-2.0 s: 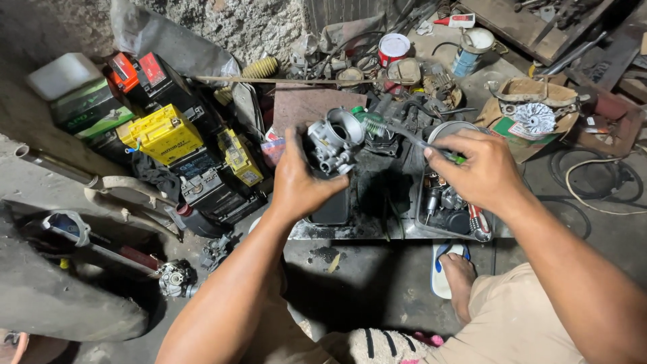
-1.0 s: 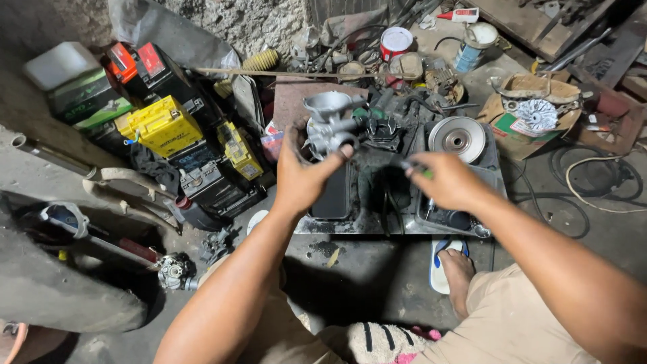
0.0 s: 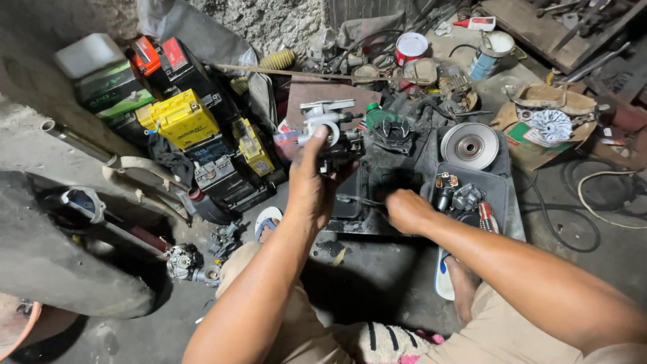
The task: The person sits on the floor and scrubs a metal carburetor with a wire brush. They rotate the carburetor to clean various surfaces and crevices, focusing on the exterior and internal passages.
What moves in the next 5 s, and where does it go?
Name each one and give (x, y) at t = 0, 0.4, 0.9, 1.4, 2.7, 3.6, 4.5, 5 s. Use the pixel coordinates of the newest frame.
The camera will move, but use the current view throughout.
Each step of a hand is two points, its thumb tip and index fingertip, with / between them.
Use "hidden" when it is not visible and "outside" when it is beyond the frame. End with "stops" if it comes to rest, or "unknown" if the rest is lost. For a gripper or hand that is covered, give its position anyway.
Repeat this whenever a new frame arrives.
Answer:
metal carburetor: (330, 134) (331, 124) (353, 141) (357, 146) (363, 139) (371, 141) (361, 128) (368, 126)
green-handled brush: (376, 204) (396, 152) (396, 137) (396, 137) (413, 134) (417, 136) (410, 136) (435, 107)
left hand: (322, 129)/(329, 137) (349, 134)/(312, 133) (363, 147)/(334, 146) (366, 152)/(337, 151) (354, 178)/(361, 116) (356, 178)/(368, 118) (355, 156)/(357, 108) (360, 157)/(373, 118)
right hand: (393, 214)/(397, 214) (412, 165)/(412, 157) (413, 144)/(415, 144) (412, 142)/(413, 144) (433, 152)/(434, 150) (429, 153)/(434, 146) (427, 159)/(430, 153) (446, 133)/(445, 137)

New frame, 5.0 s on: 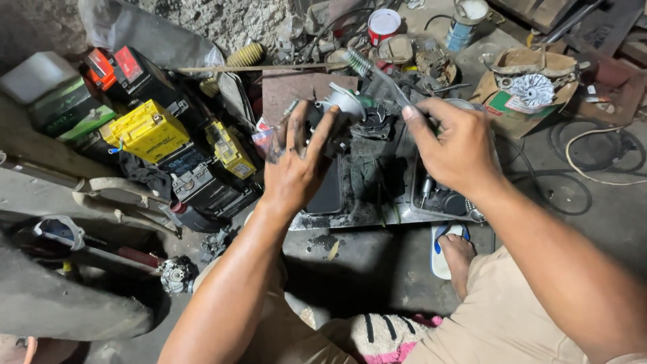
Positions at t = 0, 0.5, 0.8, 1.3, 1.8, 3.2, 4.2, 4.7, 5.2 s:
metal carburetor: (332, 117) (355, 134) (342, 147) (309, 136) (322, 137) (310, 126) (311, 122) (313, 124) (317, 128)
green-handled brush: (395, 91) (384, 85) (372, 101) (378, 133) (377, 134) (376, 128) (385, 135) (381, 136) (389, 127)
left hand: (329, 150)/(333, 109) (362, 166)/(343, 115) (312, 134)/(343, 136) (343, 146)/(308, 138) (351, 161)/(298, 123) (337, 152)/(276, 99) (334, 154)/(275, 98) (335, 150)/(285, 102) (340, 150)/(296, 106)
right hand: (410, 117)/(410, 122) (380, 121)/(384, 123) (372, 129)/(376, 141) (396, 140)/(397, 133) (396, 146)/(396, 140) (393, 146)/(395, 133) (402, 151)/(407, 140) (398, 149)/(405, 145) (407, 139)/(412, 127)

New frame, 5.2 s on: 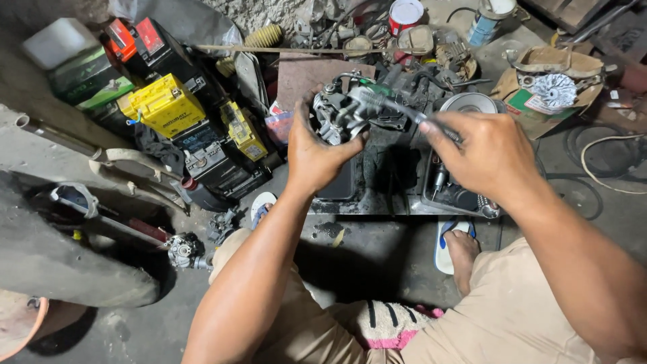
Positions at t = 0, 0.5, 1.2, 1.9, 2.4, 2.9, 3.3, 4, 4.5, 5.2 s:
metal carburetor: (340, 113) (350, 118) (356, 122) (361, 126) (352, 122) (343, 117) (342, 114) (339, 109) (344, 107) (348, 116)
green-handled brush: (413, 115) (409, 116) (409, 117) (419, 114) (399, 136) (399, 146) (390, 153) (401, 144) (378, 146) (386, 147)
left hand: (362, 137)/(319, 89) (366, 145)/(329, 101) (369, 149)/(333, 104) (374, 154)/(336, 97) (369, 153)/(321, 91) (360, 151)/(309, 88) (355, 150)/(311, 90) (363, 135)/(303, 96) (367, 138)/(310, 88) (363, 147)/(319, 91)
right hand: (431, 129)/(437, 117) (432, 127)/(434, 118) (432, 137)/(436, 123) (441, 126)/(444, 114) (430, 157)/(423, 135) (425, 172)/(418, 146) (419, 177)/(408, 150) (432, 169)/(424, 144) (403, 173)/(397, 148) (410, 178)/(404, 150)

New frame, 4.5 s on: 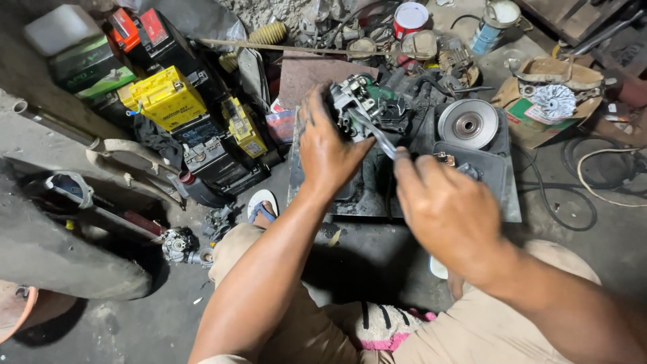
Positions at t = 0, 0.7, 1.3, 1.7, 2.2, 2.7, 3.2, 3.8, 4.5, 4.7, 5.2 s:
metal carburetor: (351, 106) (354, 115) (352, 113) (340, 113) (345, 114) (360, 121) (362, 123) (365, 119) (370, 119) (365, 119) (366, 111)
green-handled brush: (385, 145) (392, 146) (393, 145) (388, 139) (401, 125) (409, 128) (411, 132) (424, 121) (426, 115) (424, 122) (463, 90)
left hand: (373, 137)/(319, 86) (368, 146)/(326, 89) (363, 148)/(323, 88) (362, 139)/(308, 94) (368, 138)/(312, 93) (371, 152)/(330, 88) (383, 145)/(323, 77) (370, 142)/(327, 75) (368, 147)/(351, 84) (365, 145)/(350, 86) (366, 140)/(349, 84)
right hand: (409, 173)/(404, 148) (416, 178)/(411, 150) (420, 180)/(409, 152) (419, 167)/(405, 145) (421, 153)/(417, 133) (429, 151)/(422, 130) (436, 156)/(431, 137) (446, 145)/(440, 124) (449, 142)/(443, 122) (447, 152)/(442, 128) (485, 120)/(487, 92)

